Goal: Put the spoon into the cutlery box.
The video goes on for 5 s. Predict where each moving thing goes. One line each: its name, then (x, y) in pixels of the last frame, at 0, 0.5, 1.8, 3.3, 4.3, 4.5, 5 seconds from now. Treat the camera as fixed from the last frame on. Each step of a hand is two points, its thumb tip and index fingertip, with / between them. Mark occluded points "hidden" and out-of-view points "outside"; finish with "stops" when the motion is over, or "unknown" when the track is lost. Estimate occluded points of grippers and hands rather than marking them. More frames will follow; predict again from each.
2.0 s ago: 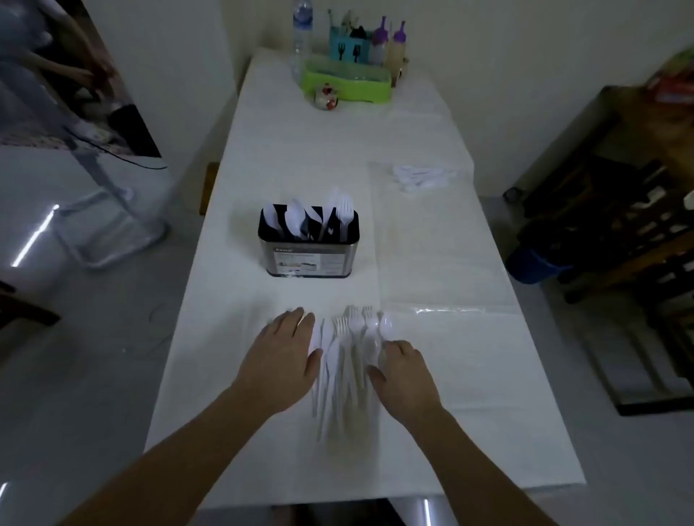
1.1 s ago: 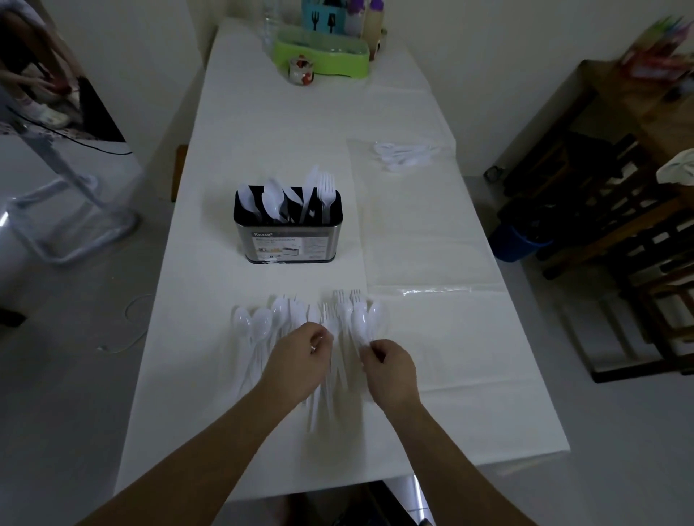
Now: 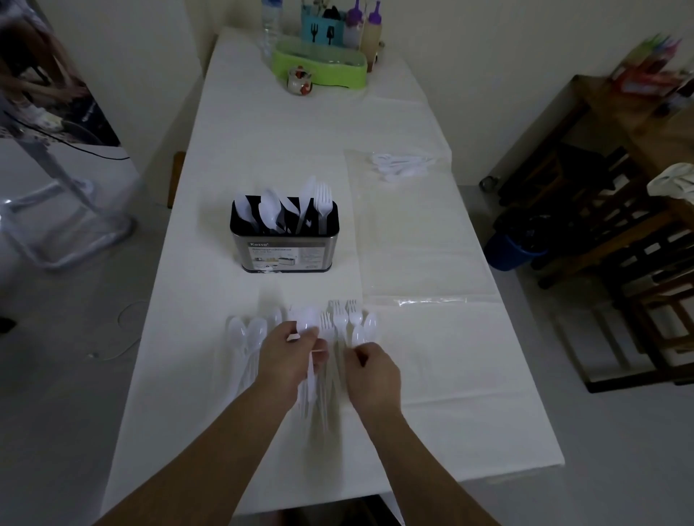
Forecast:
bunch of white plastic spoons: (254, 343) (254, 343) (298, 342) (198, 364) (212, 366) (199, 369) (198, 371)
left hand: (313, 329)/(316, 329) (303, 349)/(314, 347) (287, 350)/(304, 345) (194, 363)/(211, 373) (197, 358)/(219, 364) (191, 369)/(212, 377) (192, 371)/(211, 376)
right hand: (349, 350)/(348, 362) (362, 359)/(359, 371) (302, 366)/(295, 374) (241, 370)/(251, 381) (206, 382)/(206, 402) (213, 378)/(218, 387) (250, 380)/(250, 396)

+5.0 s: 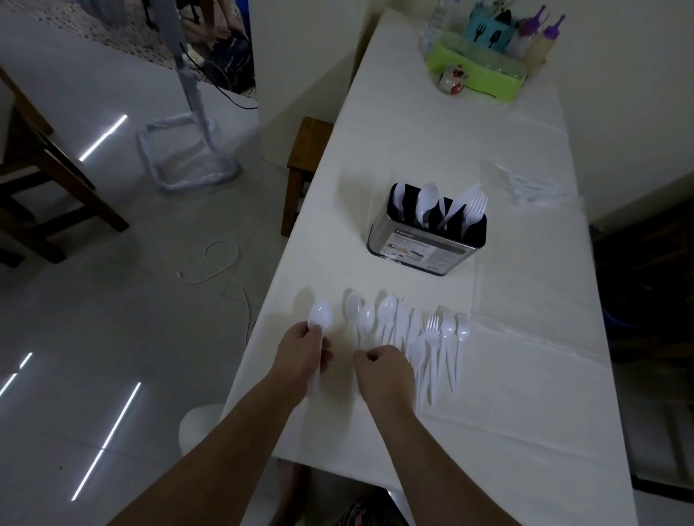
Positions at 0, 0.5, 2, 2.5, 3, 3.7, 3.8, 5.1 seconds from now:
bunch of white plastic spoons: (318, 330) (322, 325) (331, 317) (335, 317) (341, 315) (345, 319) (355, 325) (453, 240)
left hand: (316, 328)/(329, 338) (318, 324)/(330, 338) (335, 319)/(339, 327) (334, 321)/(341, 330) (340, 319)/(346, 319) (349, 327)/(357, 332) (356, 337)/(371, 334) (450, 255)/(440, 248)
right hand: (363, 355)/(360, 369) (334, 343)/(332, 356) (337, 335)/(334, 352) (371, 346)/(376, 352) (347, 344)/(344, 346) (358, 336)/(362, 338) (364, 325)/(381, 309) (467, 229)/(454, 221)

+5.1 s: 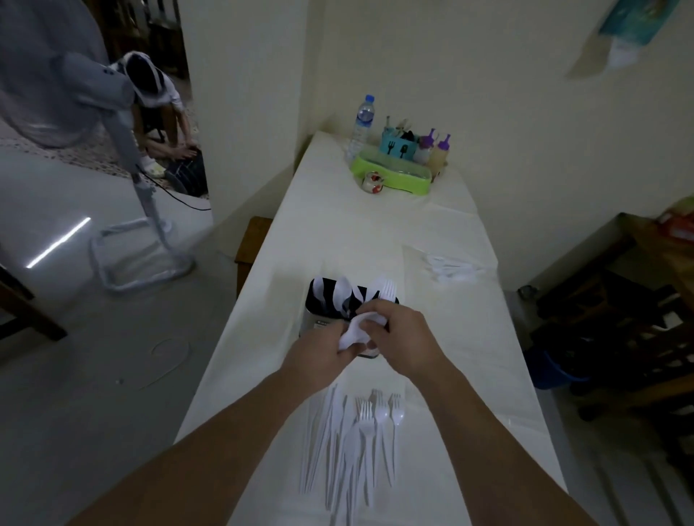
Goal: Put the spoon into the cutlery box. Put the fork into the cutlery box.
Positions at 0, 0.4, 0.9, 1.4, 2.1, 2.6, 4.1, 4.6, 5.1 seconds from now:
bunch of white plastic spoons: (361, 329) (370, 301) (362, 292) (357, 287) (354, 288) (348, 291) (345, 297) stops
left hand: (362, 342)/(355, 336) (351, 333)/(338, 307) (335, 356)/(333, 321) (333, 360)/(334, 324) (333, 318)/(345, 282) (324, 329)/(333, 296) (358, 419)/(362, 399) (344, 467)/(344, 446) (351, 421)/(350, 444)
right hand: (368, 319)/(357, 312) (401, 279)/(390, 275) (383, 270)/(374, 271) (381, 273)/(371, 268) (374, 276)/(361, 273) (354, 289)/(359, 286) (389, 426)/(397, 416) (374, 461)/(374, 466) (357, 461)/(350, 463)

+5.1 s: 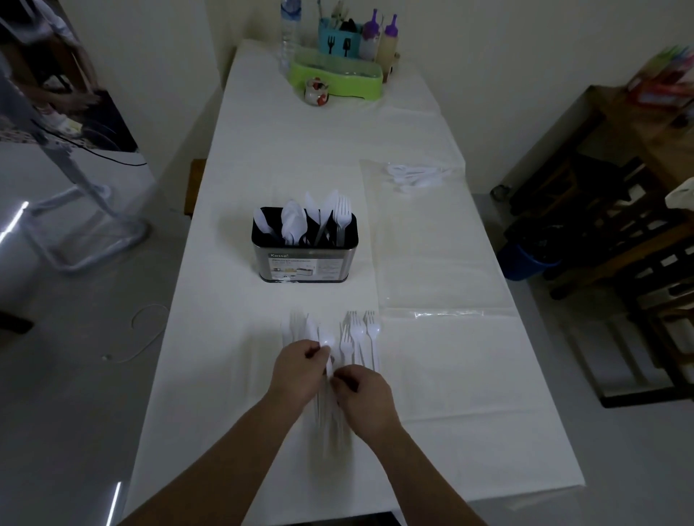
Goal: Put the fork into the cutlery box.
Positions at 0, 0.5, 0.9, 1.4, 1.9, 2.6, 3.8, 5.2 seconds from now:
bunch of white plastic forks: (358, 342) (358, 342) (358, 342) (321, 341) (317, 344) (307, 345) (314, 356) (276, 352)
left hand: (323, 345)/(326, 366) (314, 357)/(321, 351) (318, 344)/(330, 350) (322, 339)/(329, 339) (308, 335)/(319, 341) (313, 343)/(321, 347) (318, 344)/(326, 347) (280, 339)/(286, 343)
right hand: (335, 379)/(329, 382) (359, 380)/(360, 393) (331, 379)/(334, 389) (324, 376)/(319, 391) (326, 370)/(322, 379) (332, 366)/(326, 372) (381, 370)/(383, 371) (322, 383)/(331, 394)

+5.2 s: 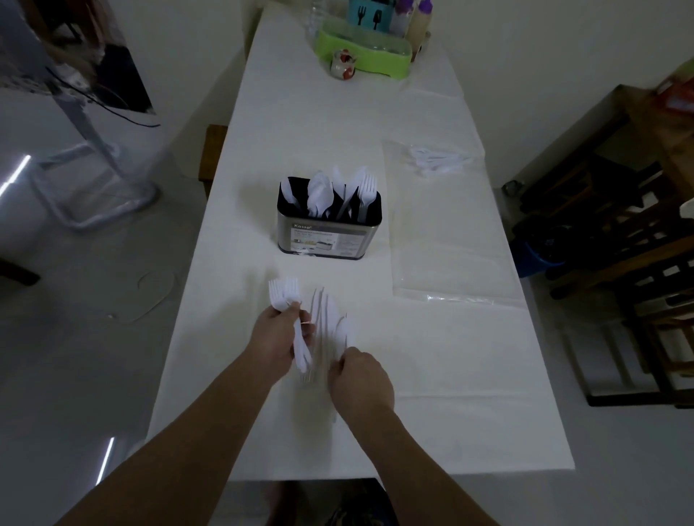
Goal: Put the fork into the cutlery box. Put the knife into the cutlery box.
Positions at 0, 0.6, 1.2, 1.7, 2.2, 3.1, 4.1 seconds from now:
bunch of white plastic forks: (293, 320) (272, 339) (317, 320) (337, 278) (372, 201) (370, 197) (368, 196)
left hand: (298, 308)/(304, 312) (285, 323)/(284, 327) (331, 314)/(336, 330) (349, 284)/(344, 283) (346, 236)/(338, 210) (326, 264)/(332, 230) (281, 334)/(284, 327)
right hand: (337, 353)/(343, 364) (343, 368)/(352, 374) (320, 295)/(312, 273) (338, 268)/(329, 259) (400, 178)/(389, 172) (382, 201)/(378, 184) (344, 365)/(356, 367)

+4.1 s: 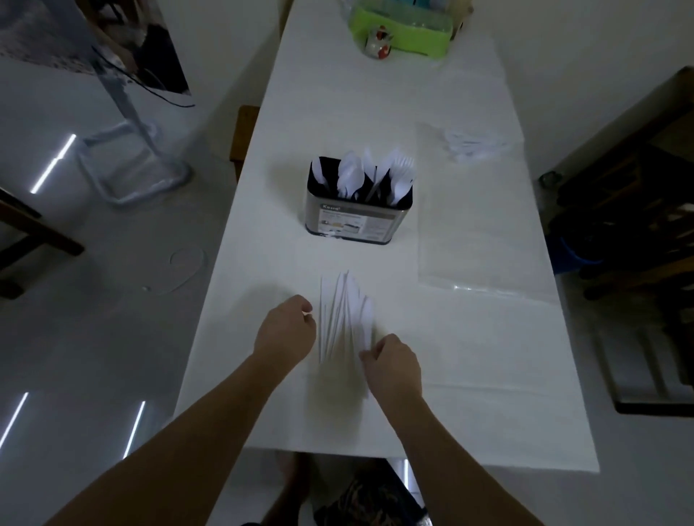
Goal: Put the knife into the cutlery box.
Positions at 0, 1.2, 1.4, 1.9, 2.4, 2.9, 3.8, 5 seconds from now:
bunch of white plastic knives: (348, 320) (341, 315) (337, 312) (338, 312) (342, 315) (333, 316) (339, 316) (291, 314)
left hand: (305, 313)/(308, 306) (320, 311)/(326, 311) (326, 308)/(333, 315) (311, 304)/(321, 310) (315, 308)/(325, 311) (300, 309)/(310, 308) (313, 313)/(319, 307) (294, 306)/(302, 304)
right hand: (366, 347)/(378, 351) (368, 348)/(368, 346) (341, 339)/(342, 341) (360, 343)/(367, 351) (354, 341)/(367, 352) (348, 343)/(365, 342) (359, 350)/(360, 357) (356, 346)/(361, 345)

